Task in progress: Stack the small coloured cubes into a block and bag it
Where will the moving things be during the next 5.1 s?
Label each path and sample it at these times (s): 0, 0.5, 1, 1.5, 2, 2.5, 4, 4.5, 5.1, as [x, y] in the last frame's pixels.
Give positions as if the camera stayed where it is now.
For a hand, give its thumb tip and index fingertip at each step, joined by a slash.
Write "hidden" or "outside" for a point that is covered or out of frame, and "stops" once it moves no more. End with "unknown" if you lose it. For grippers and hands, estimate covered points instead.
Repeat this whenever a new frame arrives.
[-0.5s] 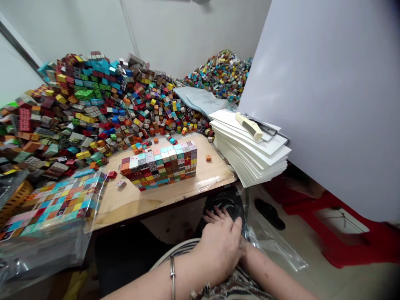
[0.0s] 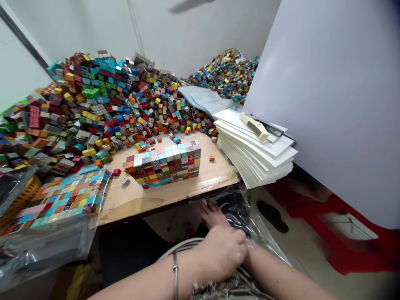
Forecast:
clear plastic bag: [245, 225] [255, 230] [250, 226] [249, 225] [248, 225] [243, 221] hidden [325, 232] [329, 271]
left hand: [240, 254]/[236, 255] [234, 251]/[236, 249] [234, 255]/[236, 255] [238, 255]/[239, 256] [240, 257]/[237, 258] [244, 260]/[237, 260] [239, 267]/[239, 242] [229, 210]/[249, 202] [248, 238]/[273, 236]
right hand: [207, 215]/[195, 207] [210, 218]/[209, 209] [229, 209]/[236, 197] [231, 207]/[239, 198] [228, 210]/[233, 200] [203, 220]/[199, 210] unknown

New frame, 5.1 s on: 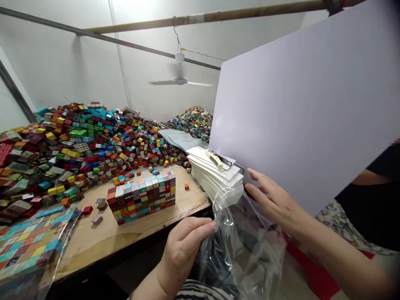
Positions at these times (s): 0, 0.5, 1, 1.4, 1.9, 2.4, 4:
clear plastic bag: [245, 242] [243, 235] [226, 210] [220, 201] [219, 199] [213, 195] [187, 177]
left hand: [205, 235]/[216, 226] [198, 235]/[209, 225] [182, 217]/[180, 204] [179, 214]/[182, 235] [177, 210]/[184, 223] [158, 213]/[199, 222] [205, 221]/[209, 198]
right hand: [251, 187]/[244, 175] [232, 167]/[231, 174] [232, 151]/[233, 159] [224, 143]/[226, 148] [220, 143]/[221, 149] [214, 139]/[216, 144] [184, 111]/[191, 121]

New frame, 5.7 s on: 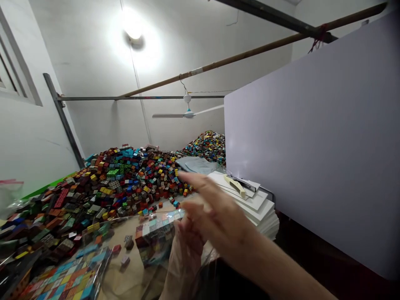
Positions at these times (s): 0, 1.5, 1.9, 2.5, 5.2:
clear plastic bag: [147, 254] [181, 215] [188, 205] [181, 223] [198, 213]
right hand: [184, 207]/[180, 179] [244, 207]/[237, 221] [249, 210]/[238, 225] [245, 218]/[238, 234] unknown

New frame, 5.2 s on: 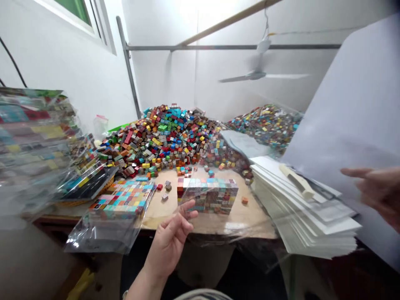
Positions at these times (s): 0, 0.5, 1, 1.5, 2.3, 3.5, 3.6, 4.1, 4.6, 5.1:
clear plastic bag: [253, 192] [311, 131] [309, 137] [273, 147] [248, 153] [235, 159] [233, 158] [226, 153] [222, 154] [221, 153]
left hand: [182, 214]/[187, 225] [212, 168]/[220, 179] [232, 154]/[233, 165] [225, 156]/[225, 165] [206, 159]/[207, 164] [194, 171]/[196, 176] [194, 171]/[196, 176] [193, 171]/[195, 178] [193, 172]/[193, 181] [195, 170]/[196, 179]

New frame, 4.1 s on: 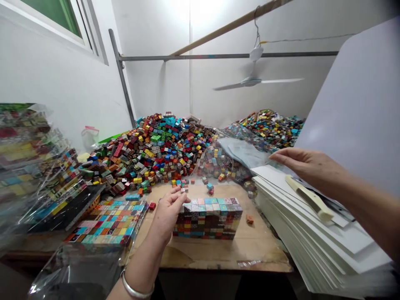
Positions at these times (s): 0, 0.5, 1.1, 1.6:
right hand: [271, 157]/[271, 162] [263, 155]/[262, 158] [259, 153]/[259, 157] [256, 152]/[256, 155]

